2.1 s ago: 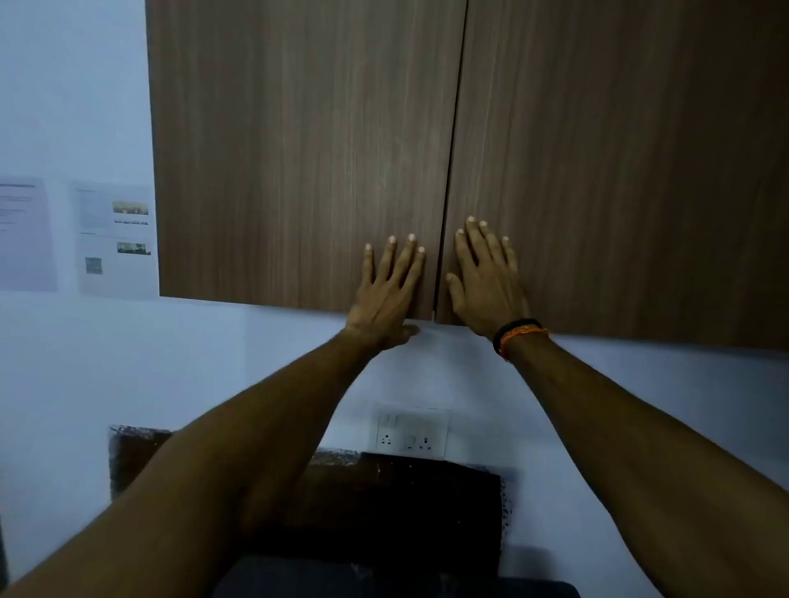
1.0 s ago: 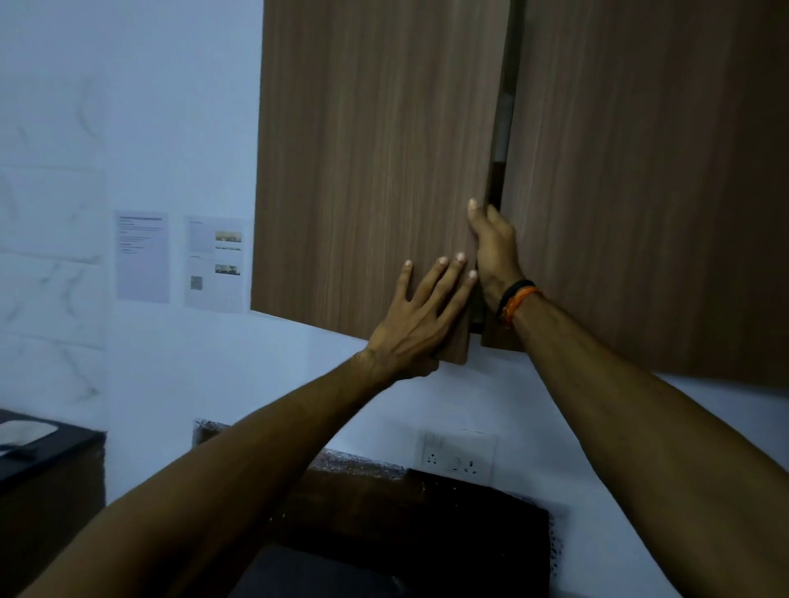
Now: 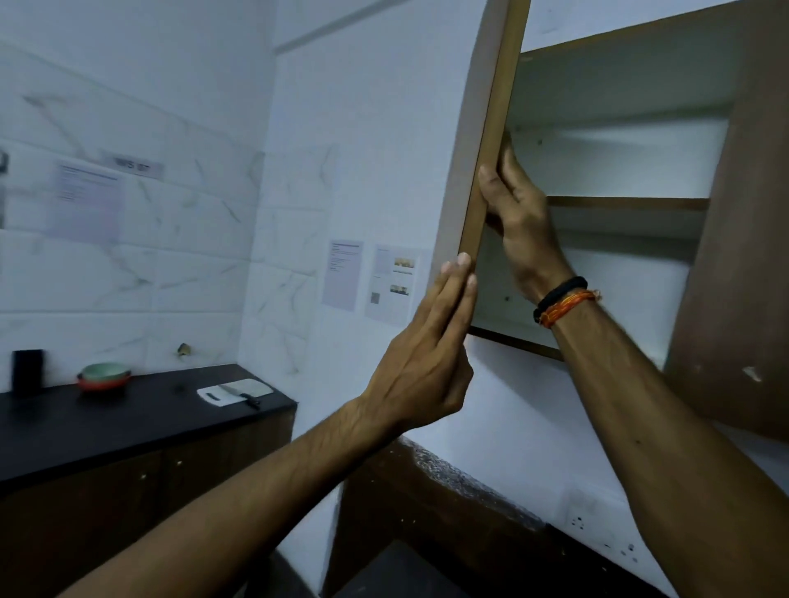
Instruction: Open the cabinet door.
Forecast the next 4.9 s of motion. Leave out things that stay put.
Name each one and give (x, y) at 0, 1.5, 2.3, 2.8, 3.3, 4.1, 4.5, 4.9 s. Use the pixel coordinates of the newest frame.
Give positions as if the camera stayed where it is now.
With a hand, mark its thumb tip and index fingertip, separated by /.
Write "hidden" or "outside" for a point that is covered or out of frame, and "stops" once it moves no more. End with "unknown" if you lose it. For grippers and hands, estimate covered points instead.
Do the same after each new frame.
wooden cabinet door with white inner face: (475, 136) (359, 166) (428, 247) stops
wooden cabinet door with white inner face: (746, 234) (746, 234) (746, 234) (746, 234) outside outside outside outside
left hand: (452, 345)/(464, 277) (255, 311)/(259, 256) (457, 351)/(453, 318) (633, 382)/(635, 343) (693, 354)/(680, 311) (756, 381)/(735, 334) outside unknown
right hand: (481, 171)/(493, 137) (300, 248)/(300, 195) (515, 294)/(527, 261) (700, 328)/(718, 278) (743, 356)/(765, 297) (746, 268)/outside outside unknown

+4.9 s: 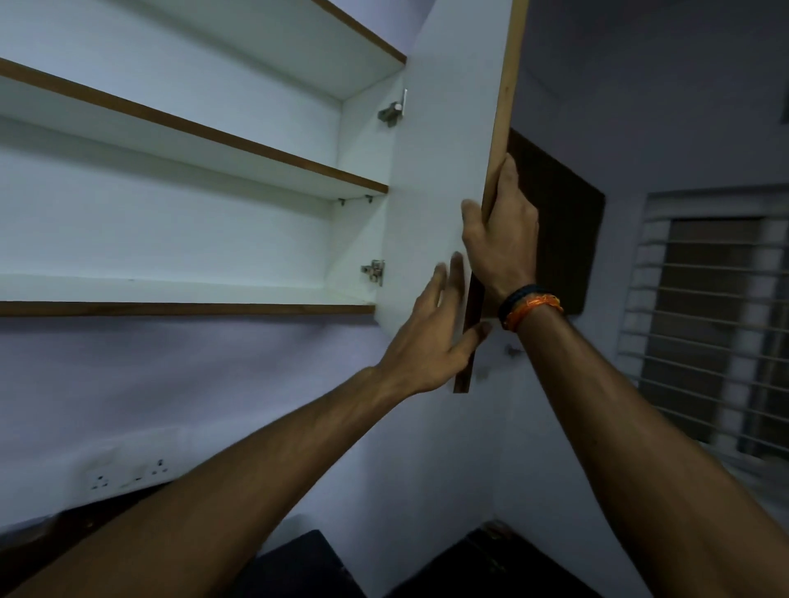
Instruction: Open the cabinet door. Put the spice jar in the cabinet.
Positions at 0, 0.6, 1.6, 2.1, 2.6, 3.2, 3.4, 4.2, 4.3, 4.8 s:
wooden cabinet door with white inner face: (450, 166) (499, 180) (497, 196) (503, 203) (503, 203) hidden hidden hidden hidden hidden
left hand: (491, 320)/(454, 252) (567, 363)/(548, 287) (539, 359)/(550, 302) (465, 366)/(459, 318) (291, 396)/(288, 355) (98, 594)/(80, 538) outside outside outside outside
right hand: (475, 197)/(504, 151) (568, 243)/(576, 185) (582, 264)/(584, 215) (478, 302)/(473, 265) (337, 361)/(331, 327) (156, 555)/(149, 513) outside outside outside outside

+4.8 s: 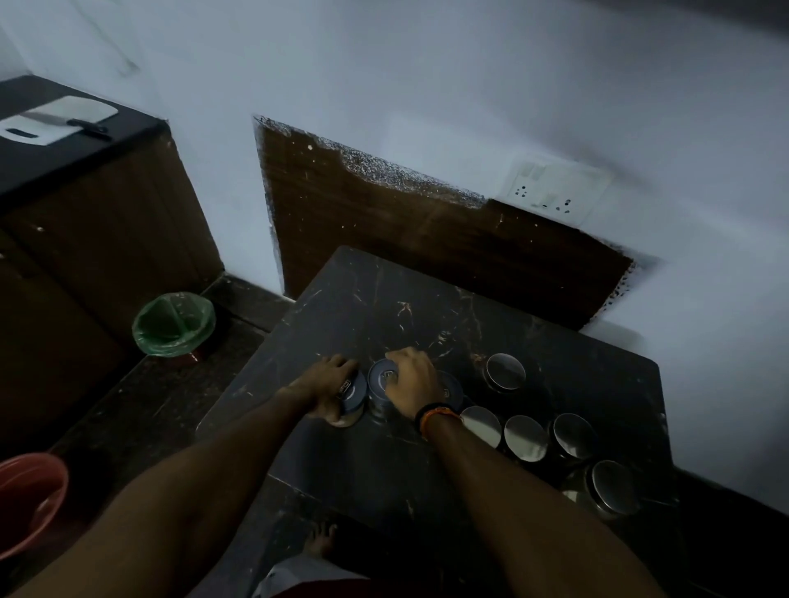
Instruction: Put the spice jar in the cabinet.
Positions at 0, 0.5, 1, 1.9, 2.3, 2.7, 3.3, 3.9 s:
gray-lidded jar labeled Garam Masala: (348, 397) (338, 359) (395, 321) (476, 257) (504, 177) outside outside outside
left hand: (341, 420)/(355, 364) (348, 354)/(340, 328) (411, 276)/(391, 288) (455, 240)/(451, 213) (479, 159)/(478, 131) outside outside outside
right hand: (393, 376)/(391, 353) (352, 376)/(365, 320) (377, 326)/(415, 279) (499, 233)/(484, 223) (535, 143)/(515, 139) outside outside outside

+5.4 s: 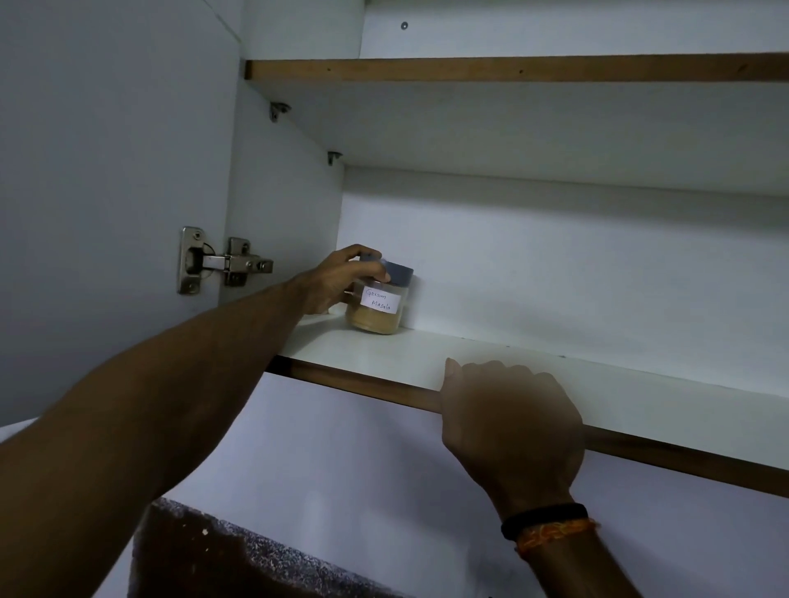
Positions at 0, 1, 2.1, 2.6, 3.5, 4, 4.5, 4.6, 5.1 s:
gray-lidded jar labeled Garam Masala: (380, 297) (369, 297) (363, 304) stops
left hand: (386, 279)/(386, 263) (378, 267)/(366, 274) (369, 270)/(339, 227) outside/(360, 519) outside outside outside outside outside
right hand: (459, 361)/(482, 404) (461, 359)/(478, 406) (456, 372)/(474, 390) outside/(429, 580) outside outside outside outside outside

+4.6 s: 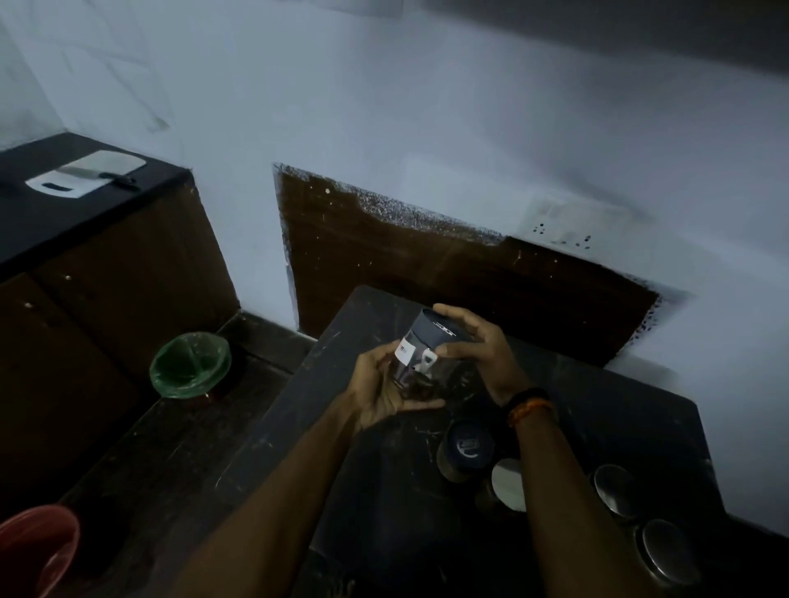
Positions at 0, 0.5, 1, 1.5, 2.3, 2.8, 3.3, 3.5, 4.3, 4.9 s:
gray-lidded jar labeled Black Pepper: (427, 350) (459, 307) (511, 247) outside outside outside outside outside outside outside
left hand: (405, 345)/(432, 348) (436, 312)/(449, 301) (483, 248)/(484, 235) (570, 12)/(569, 10) outside outside outside outside outside outside
right hand: (436, 351)/(436, 309) (485, 294)/(476, 263) (542, 201)/(520, 192) outside outside outside outside outside outside outside

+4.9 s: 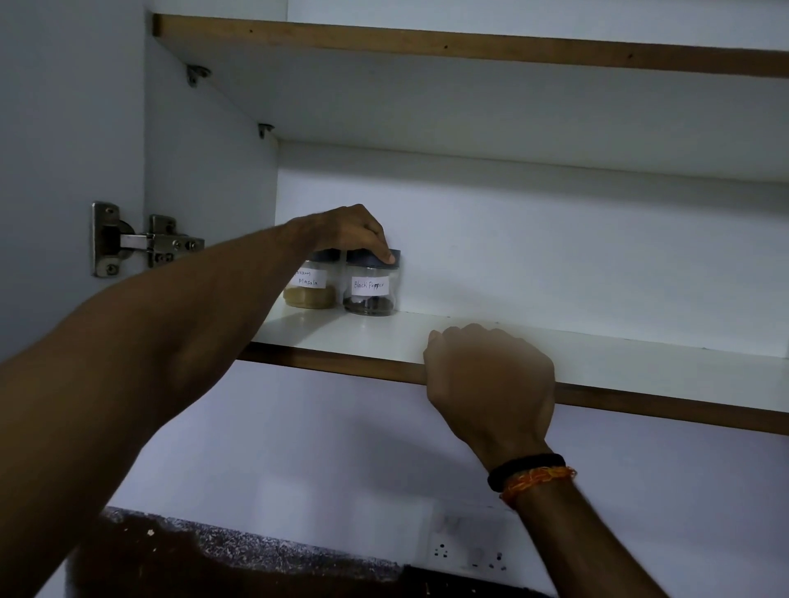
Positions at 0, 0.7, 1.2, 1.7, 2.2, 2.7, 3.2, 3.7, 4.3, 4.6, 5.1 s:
left hand: (394, 260)/(386, 260) (377, 239)/(362, 203) (357, 339)/(344, 290) outside outside outside outside outside outside outside outside
right hand: (445, 333)/(458, 371) (449, 334)/(464, 370) (437, 357)/(452, 361) outside/(414, 564) outside outside outside outside outside outside outside

